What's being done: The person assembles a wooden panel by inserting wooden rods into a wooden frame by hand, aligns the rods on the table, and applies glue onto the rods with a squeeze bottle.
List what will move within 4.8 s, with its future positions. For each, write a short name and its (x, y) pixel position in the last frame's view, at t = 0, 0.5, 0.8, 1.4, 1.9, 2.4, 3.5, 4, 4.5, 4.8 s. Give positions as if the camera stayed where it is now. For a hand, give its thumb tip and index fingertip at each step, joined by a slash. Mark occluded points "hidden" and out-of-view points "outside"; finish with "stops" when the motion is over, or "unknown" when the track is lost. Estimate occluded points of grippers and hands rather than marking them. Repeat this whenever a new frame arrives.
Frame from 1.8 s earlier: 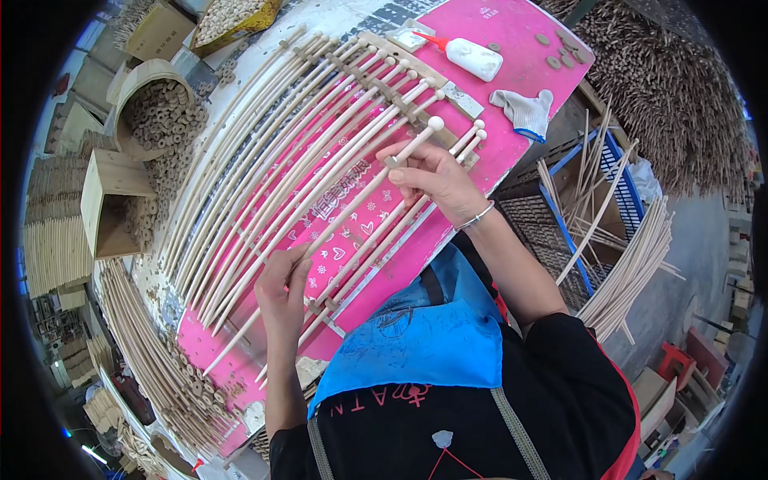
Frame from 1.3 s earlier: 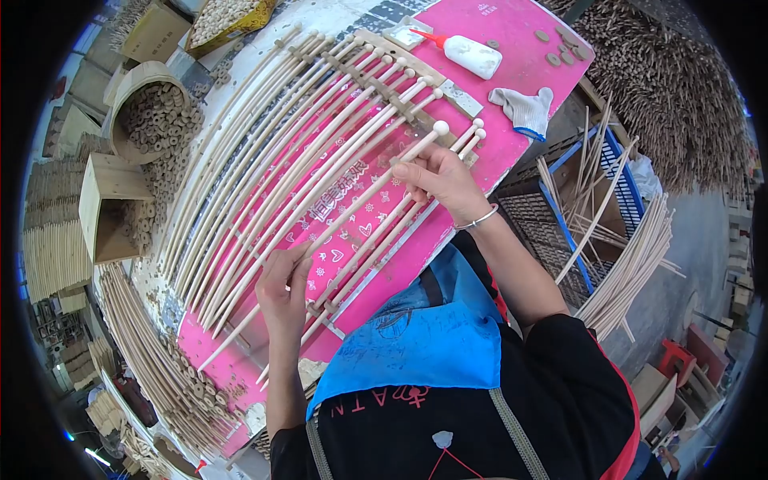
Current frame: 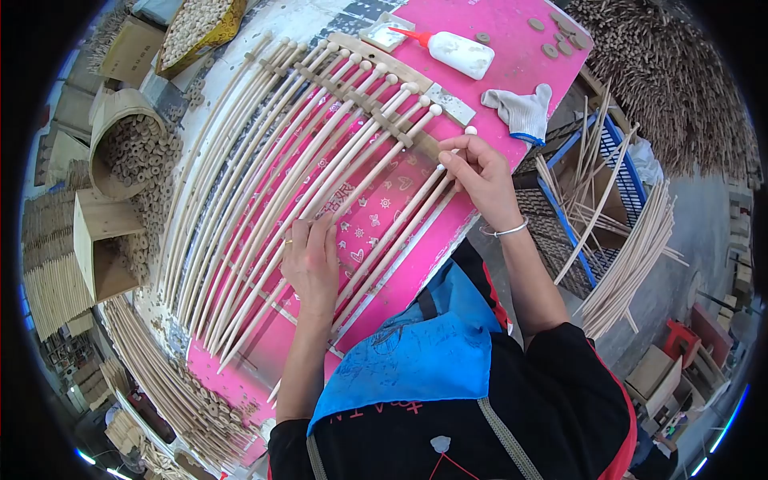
wooden rod with ball end: (324, 224) (324, 222) (322, 223) (309, 240) stops
wooden rod with ball end: (377, 251) (377, 251) (377, 251) (377, 251) (367, 251) (353, 243) (339, 267) (337, 265) (339, 262) (338, 255)
left hand: (331, 228)/(328, 216) (334, 228)/(330, 214) (333, 228)/(328, 214) (343, 302)/(340, 277) (325, 326)/(327, 304) (300, 324)/(298, 314) (310, 317)/(309, 303) (310, 310)/(309, 296) (317, 298)/(314, 286) (328, 275)/(328, 262)
right hand: (443, 155)/(443, 151) (422, 149)/(413, 127) (413, 145)/(405, 129) (479, 161)/(477, 151) (399, 221)/(390, 235) (403, 198)/(395, 213) (409, 197)/(393, 186) (415, 197)/(408, 183) (423, 184)/(422, 189) (435, 159)/(445, 164)

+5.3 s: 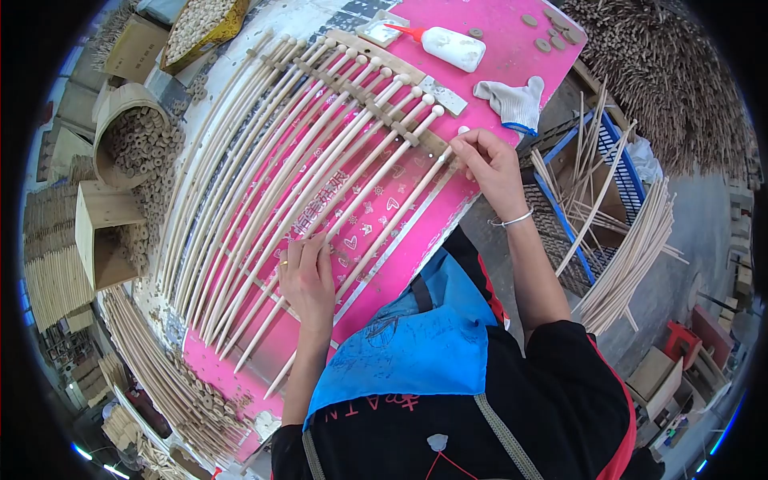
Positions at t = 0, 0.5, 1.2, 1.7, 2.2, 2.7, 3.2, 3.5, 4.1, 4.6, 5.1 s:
wooden rod with ball end: (328, 236) (336, 254) (336, 254) (336, 254) (336, 254) (336, 254) (336, 254) (336, 254) (336, 254) (336, 254) (345, 245)
wooden rod with ball end: (366, 258) (364, 258) (357, 258) (342, 261) (332, 272) (329, 269) (329, 268) (328, 266) (327, 263) (327, 262) (329, 235)
left hand: (325, 249)/(321, 237) (344, 296)/(342, 273) (307, 333)/(302, 314) (339, 282)/(334, 271) (326, 292)/(323, 281) (325, 288)/(322, 277) (324, 283)/(320, 273) (322, 281)/(319, 272) (321, 277)/(320, 269) (323, 273)/(320, 265) (343, 226)/(339, 220)
right hand: (456, 145)/(454, 147) (446, 189)/(444, 197) (437, 169)/(422, 187) (347, 277)/(334, 264) (388, 200)/(380, 193) (398, 192)/(382, 179) (385, 200)/(373, 187) (402, 167)/(390, 154) (387, 186)/(374, 176) (388, 183)/(382, 178) (453, 164)/(446, 169)

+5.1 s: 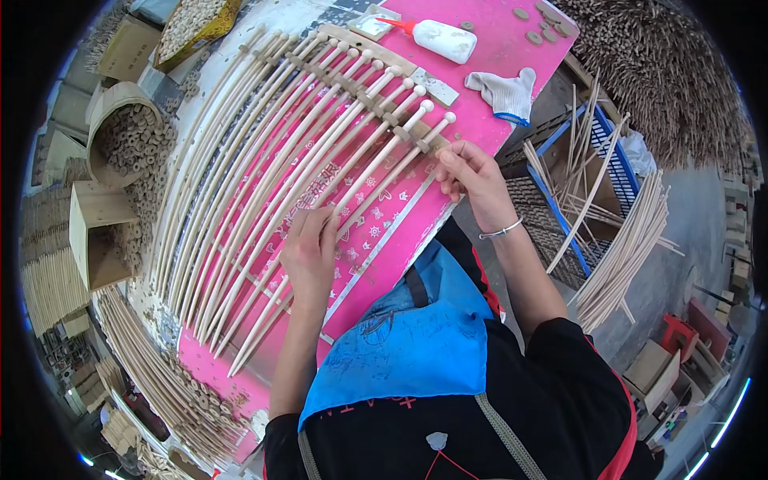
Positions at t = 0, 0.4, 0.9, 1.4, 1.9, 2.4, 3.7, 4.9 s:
wooden rod with ball end: (337, 236) (339, 233) (338, 231) (329, 227) (329, 228) (332, 227) (331, 218) (316, 241)
wooden rod with ball end: (322, 228) (320, 227) (323, 225) (318, 221) (316, 218) (319, 217) (320, 216) (306, 230)
left hand: (335, 217)/(331, 211) (338, 207)/(334, 202) (349, 228)/(353, 205) (332, 216)/(332, 194) (326, 215)/(332, 192) (331, 211)/(336, 190) (336, 224)/(342, 203) (338, 255)/(322, 228)
right hand: (445, 153)/(438, 159) (444, 152)/(439, 157) (449, 153)/(443, 157) (449, 153)/(442, 157) (420, 131)/(409, 115) (411, 128)/(402, 117) (423, 149)/(415, 133) (563, 457)/(547, 468)

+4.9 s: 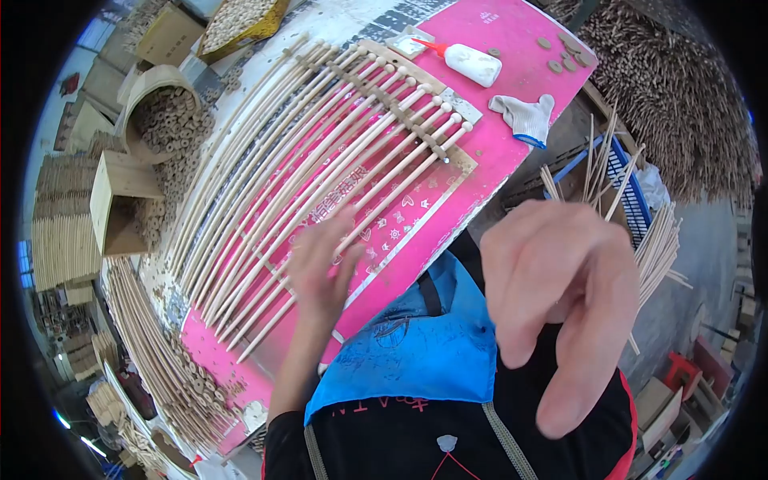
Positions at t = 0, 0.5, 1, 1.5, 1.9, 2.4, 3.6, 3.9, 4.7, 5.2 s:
dark red eyeglasses: hidden hidden (358, 381) (319, 325) (327, 328) (336, 318) (312, 394) (313, 386) (314, 386) (298, 413)
left hand: (360, 246)/(349, 217) outside (288, 379)/(275, 377) (282, 349)/(287, 342) (290, 352)/(295, 345) (298, 342)/(302, 337) (266, 433)/(254, 408) (253, 432)/(248, 408) (222, 441)/(214, 418) (233, 445)/(216, 425)
right hand: (568, 410)/(553, 423) outside (504, 375)/(473, 336) outside outside outside/(422, 475) (404, 392)/(389, 354) (408, 376)/(391, 350) (441, 347)/(425, 342) (403, 409)/(384, 425)

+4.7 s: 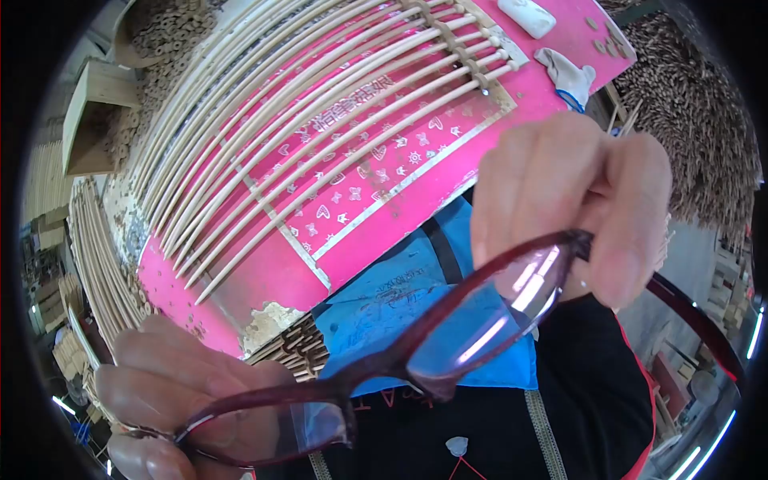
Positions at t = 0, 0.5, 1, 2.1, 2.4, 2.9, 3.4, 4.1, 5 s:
dark red eyeglasses: (372, 366) (317, 433) hidden hidden hidden hidden hidden hidden hidden
left hand: (156, 456)/(133, 414) (174, 468)/(136, 431) unknown
right hand: (607, 273)/(620, 254) (597, 390)/(578, 436) (641, 303)/(670, 283) (529, 16)/outside (520, 19)/(532, 1) (521, 19)/(536, 7) (527, 23)/(539, 11) (521, 21)/(536, 5) (522, 23)/(537, 12)

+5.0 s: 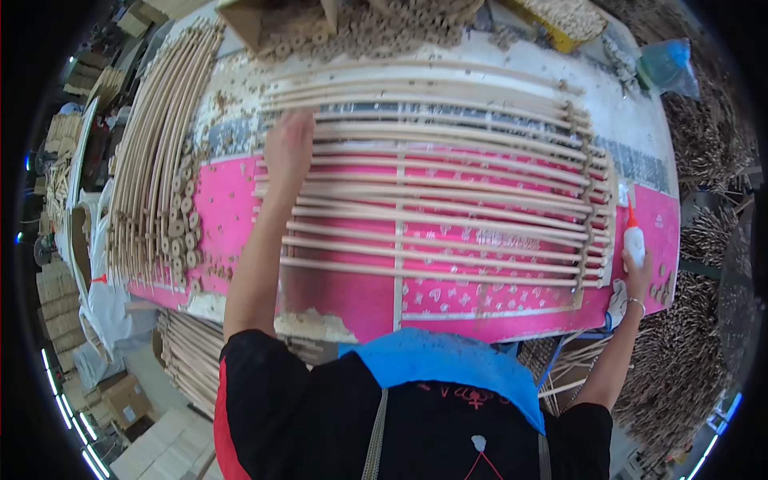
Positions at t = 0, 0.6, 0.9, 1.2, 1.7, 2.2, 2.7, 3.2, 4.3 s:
white glue bottle with red nozzle: (634, 244) (649, 252) (654, 248) (661, 250) (659, 249) (651, 251) (585, 227) (413, 177) (340, 172)
left hand: (311, 119)/(315, 109) (313, 202)/(314, 181) (312, 194)/(313, 184) (313, 191)/(318, 183) (317, 183)/(328, 169) (311, 183)/(320, 175) (342, 196)/(345, 173) (387, 222)/(372, 180) (385, 224)/(367, 187)
right hand: (625, 250)/(639, 245) (644, 253)/(647, 252) (650, 252)/(654, 249) (657, 255)/(663, 248) (653, 254)/(662, 246) (645, 262)/(653, 247) (580, 247)/(591, 214) (410, 207)/(416, 161) (343, 188)/(333, 155)

